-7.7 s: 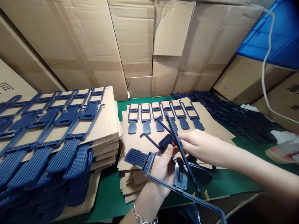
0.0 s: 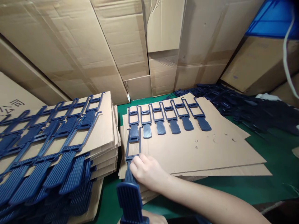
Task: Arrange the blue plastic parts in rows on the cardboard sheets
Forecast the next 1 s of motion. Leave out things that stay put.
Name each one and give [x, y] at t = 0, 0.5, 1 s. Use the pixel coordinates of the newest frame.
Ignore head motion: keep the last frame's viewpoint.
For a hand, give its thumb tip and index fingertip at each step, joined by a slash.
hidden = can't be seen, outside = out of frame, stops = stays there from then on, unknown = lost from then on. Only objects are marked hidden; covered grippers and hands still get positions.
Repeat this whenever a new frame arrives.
right hand: [136, 166]/[137, 170] [138, 162]/[137, 161] [165, 137]/[158, 133]

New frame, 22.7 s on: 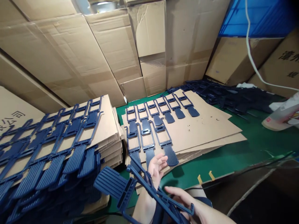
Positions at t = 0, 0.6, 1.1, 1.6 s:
bunch of blue plastic parts: [143, 190] [136, 205] [138, 205] [134, 200]
blue plastic frame with paddle: hidden [197, 165] [197, 146] [182, 139]
left hand: [154, 165]/[161, 156] [154, 178]/[165, 162] [162, 181]/[176, 174] [156, 180]/[172, 176]
right hand: outside/[163, 191] [213, 198]/[194, 179] [199, 158]/[204, 144] [184, 148]/[189, 138]

